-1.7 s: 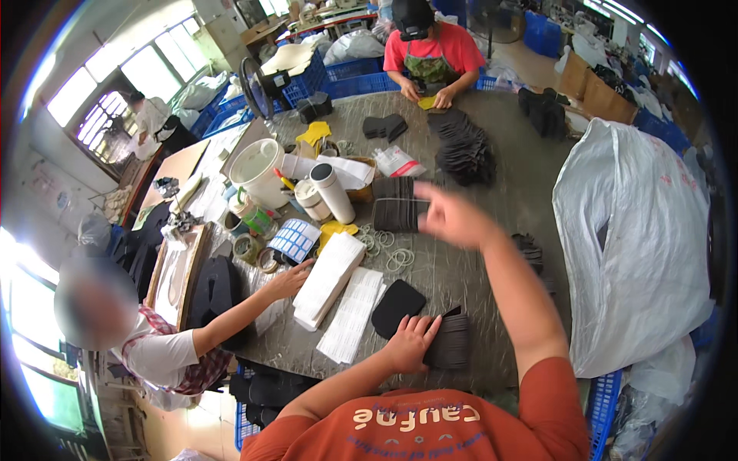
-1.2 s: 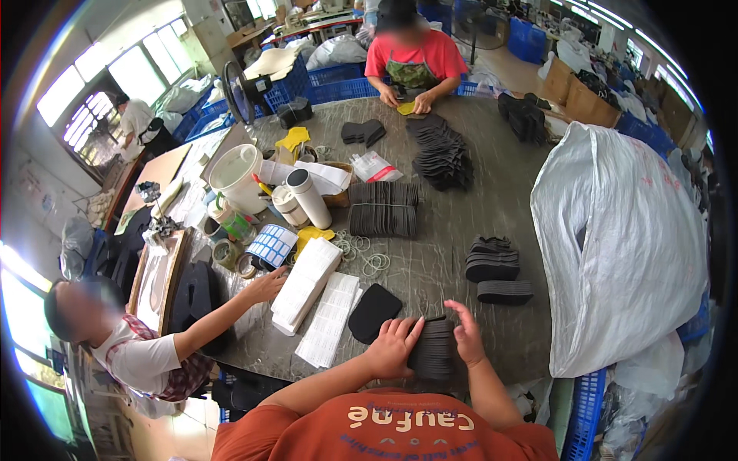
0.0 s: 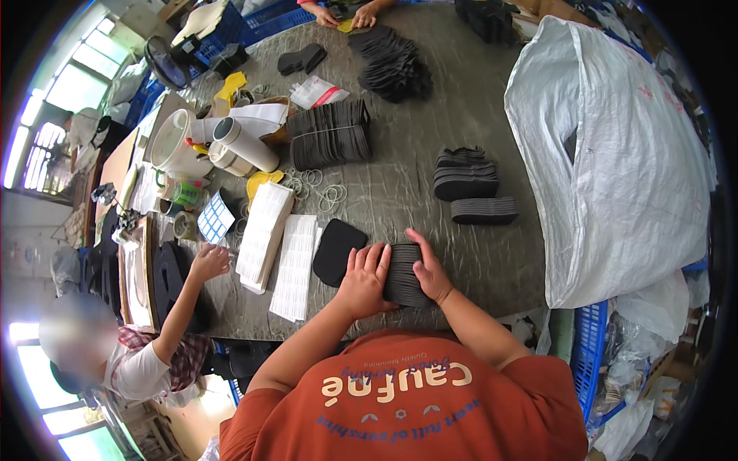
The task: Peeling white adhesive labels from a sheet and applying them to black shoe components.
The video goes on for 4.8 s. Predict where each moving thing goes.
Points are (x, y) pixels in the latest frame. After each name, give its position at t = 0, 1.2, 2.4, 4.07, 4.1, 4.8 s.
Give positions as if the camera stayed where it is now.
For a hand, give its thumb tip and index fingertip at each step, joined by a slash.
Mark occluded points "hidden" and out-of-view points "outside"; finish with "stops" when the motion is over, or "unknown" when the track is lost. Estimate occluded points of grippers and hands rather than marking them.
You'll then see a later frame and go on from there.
stack of black shoe pieces: (404, 274) (401, 268) (381, 297) stops
black shoe piece: (338, 251) (331, 256) (325, 290) stops
white label sheet: (294, 267) (294, 267) (300, 262) (309, 319) (310, 319) (338, 329)
left hand: (390, 307)/(386, 247) (343, 253)/(325, 230) (310, 259)/(290, 249) (333, 285)/(337, 292) (334, 285)/(337, 292) (372, 315)/(367, 310)
right hand: (414, 267)/(410, 232) (439, 251)/(415, 246) (387, 309)/(387, 266) (352, 300)/(348, 297) (353, 301)/(350, 298) (398, 264)/(401, 266)

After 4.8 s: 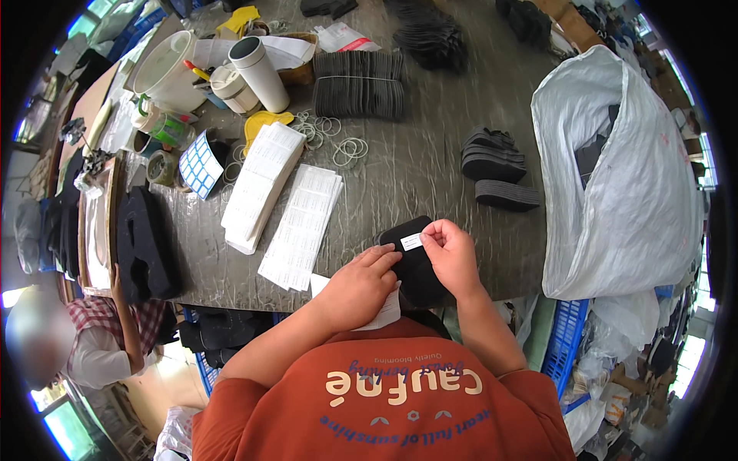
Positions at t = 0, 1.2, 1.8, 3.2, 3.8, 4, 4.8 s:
black shoe piece: (416, 260) (414, 255) (412, 251) (482, 257) stops
white label sheet: (367, 304) (362, 289) (381, 285) (374, 314) (375, 320) (375, 319) (365, 320)
small white label: (412, 241) (411, 238) (405, 243) (483, 244) stops
small white label: hidden hidden hidden (415, 255) (405, 240) stops
left hand: (391, 288)/(383, 282) (400, 281)/(391, 278) (391, 260)/(388, 257) (384, 283)/(375, 281) (390, 292)/(382, 284) (393, 290)/(386, 282) (385, 292)/(380, 288)
right hand: (421, 235)/(422, 237) (423, 235)/(420, 216) (416, 237)/(419, 236) (425, 254)/(427, 254) (416, 233)/(416, 233) (416, 233)/(417, 232) (416, 230)/(424, 221)

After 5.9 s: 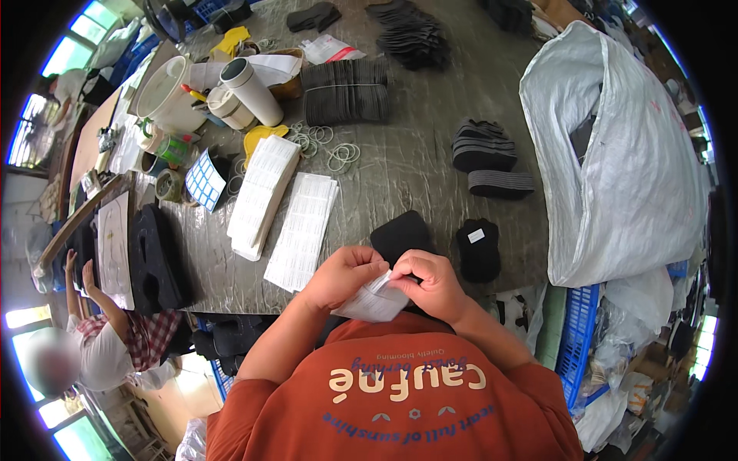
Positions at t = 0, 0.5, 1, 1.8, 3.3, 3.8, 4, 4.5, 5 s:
black shoe piece: (402, 236) (402, 236) (402, 236) (400, 269) (409, 248) (466, 251) (473, 254) stops
white label sheet: (374, 300) (396, 307) (400, 300) (401, 292) (370, 289) (372, 286) (378, 282) (366, 291) (327, 299)
small white label: hidden (403, 238) (402, 238) (406, 235) (406, 241) (465, 236) stops
left hand: (383, 267)/(382, 277) (394, 283)/(390, 275) (392, 283)/(390, 275) (392, 279)/(393, 273) (385, 265)/(384, 262) (387, 260)/(385, 260) (396, 253)/(391, 252) (373, 269)/(370, 267) (326, 280)/(325, 279)
right hand: (391, 285)/(395, 278) (411, 228)/(412, 228) (409, 231)/(411, 231) (418, 231)/(417, 216) (425, 229)/(427, 229) (481, 225)/(489, 213) (564, 340)/(553, 338) outside outside

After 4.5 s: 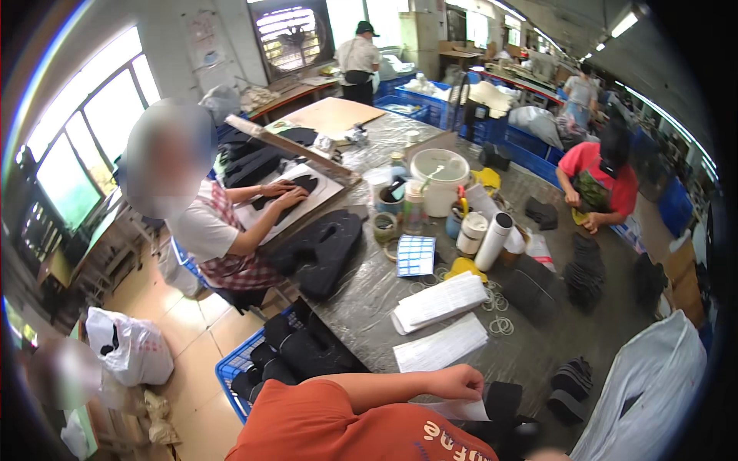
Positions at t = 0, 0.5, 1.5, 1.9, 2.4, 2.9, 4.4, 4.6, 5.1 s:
black shoe piece: (525, 433) (525, 433) (525, 433) (515, 431) (543, 436) stops
white label sheet: (457, 409) (430, 395) (464, 392) (462, 387) (468, 391) (483, 408) (488, 405) (491, 413) (479, 408)
small white label: (529, 423) (529, 423) (529, 423) (516, 418) (545, 423) stops
small white label: hidden hidden hidden hidden hidden hidden hidden (536, 392) (496, 389)
left hand: (476, 399)/(472, 398) (443, 384)/(440, 383) (481, 371)/(479, 370) (474, 361)/(472, 359) (480, 369)/(479, 366) (491, 395)/(489, 393) (487, 395)/(504, 385) (490, 399)/(507, 400) (488, 395)/(487, 397)
right hand: outside outside (547, 459)/(560, 442) (490, 426)/(507, 411) (516, 414)/(532, 402) (492, 408)/(499, 401) (504, 397)/(502, 395) (532, 394)/(534, 392) (501, 392)/(508, 378)

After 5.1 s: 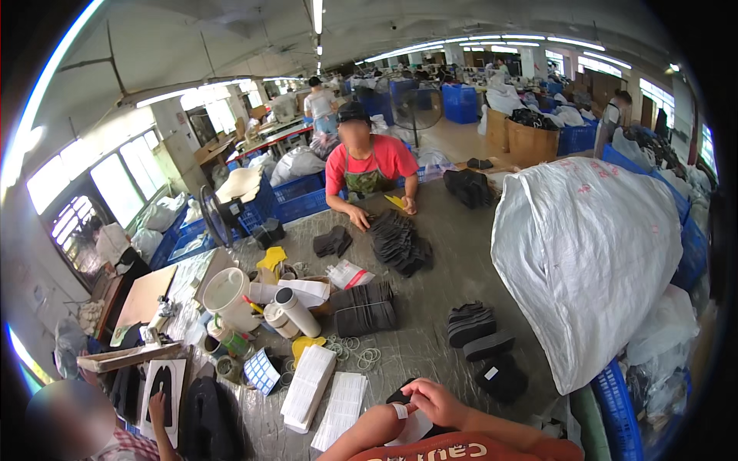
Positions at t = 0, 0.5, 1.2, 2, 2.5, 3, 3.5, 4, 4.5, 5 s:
black shoe piece: (404, 392) (404, 392) (404, 392) (404, 392) (404, 392) (404, 392) (413, 402) (453, 391) (488, 380) (488, 380)
white label sheet: (412, 428) (411, 437) (366, 447) (357, 425) (357, 425) (358, 419) (364, 417) (377, 419) (395, 422) (384, 423)
small white label: (400, 410) (395, 423) (443, 375) (421, 405) (421, 405) (416, 405) (413, 407) (457, 386) (486, 379) (486, 379)
left hand: (406, 415)/(410, 415) (392, 436)/(394, 435) (358, 436)/(355, 431) (406, 443)/(401, 439) (407, 441)/(404, 436) (403, 439)/(403, 434) (401, 437)/(403, 433) (391, 443)/(388, 440) (378, 412)/(375, 400) (382, 421)/(377, 418)
right hand: (406, 408)/(402, 394) (391, 420)/(390, 421) (451, 375)/(455, 376) (421, 398)/(424, 399) (422, 398)/(425, 399) (419, 397)/(426, 394) (421, 394)/(427, 385) (466, 378)/(472, 375) (396, 433)/(394, 415) (398, 422)/(400, 416)

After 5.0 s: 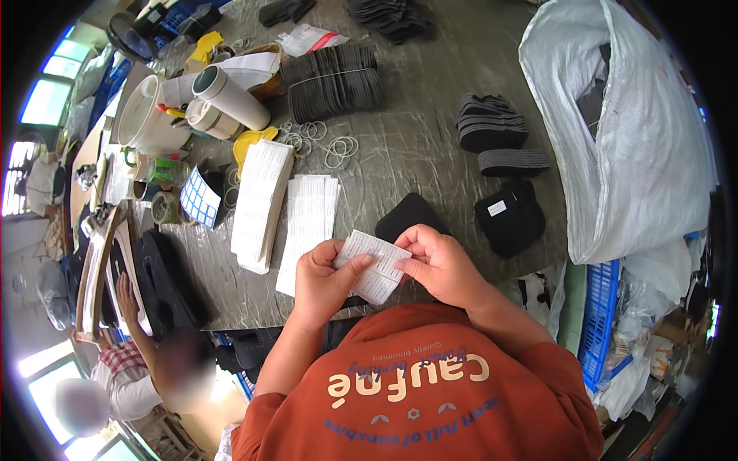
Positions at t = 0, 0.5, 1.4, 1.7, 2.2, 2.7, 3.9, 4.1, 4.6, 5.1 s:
black shoe piece: (411, 220) (411, 220) (411, 220) (412, 236) (458, 223) (505, 216) (505, 216) (505, 216) hidden hidden
black shoe piece: hidden hidden hidden hidden (404, 230) (404, 230) (404, 230) (405, 238) (481, 216) (500, 213)
white label sheet: (371, 266) (356, 268) (345, 263) (345, 261) (361, 282) (389, 264) (346, 272) (345, 272) (361, 281) (390, 279)
small white label: hidden (412, 225) (408, 225) (408, 225) (455, 203) (492, 196) (492, 196) (492, 196) hidden hidden
small white label: hidden hidden hidden hidden hidden hidden (405, 227) (404, 227) (479, 196) (491, 194)
left hand: (368, 261)/(360, 256) (403, 282)/(392, 275) (407, 282)/(399, 273) (408, 279)/(401, 271) (391, 288)/(388, 284) (377, 250)/(372, 257) (404, 283)/(398, 275) (403, 284)/(397, 276) (393, 286)/(391, 282) (382, 268)/(374, 271)
right hand: (393, 267)/(395, 255) (421, 219)/(422, 219) (416, 221)/(424, 202) (419, 219)/(427, 202) (472, 191)/(481, 195) (408, 260)/(412, 254) (418, 219)/(427, 202) (420, 216)/(430, 199) (494, 185)/(499, 182) (419, 240)/(422, 239)

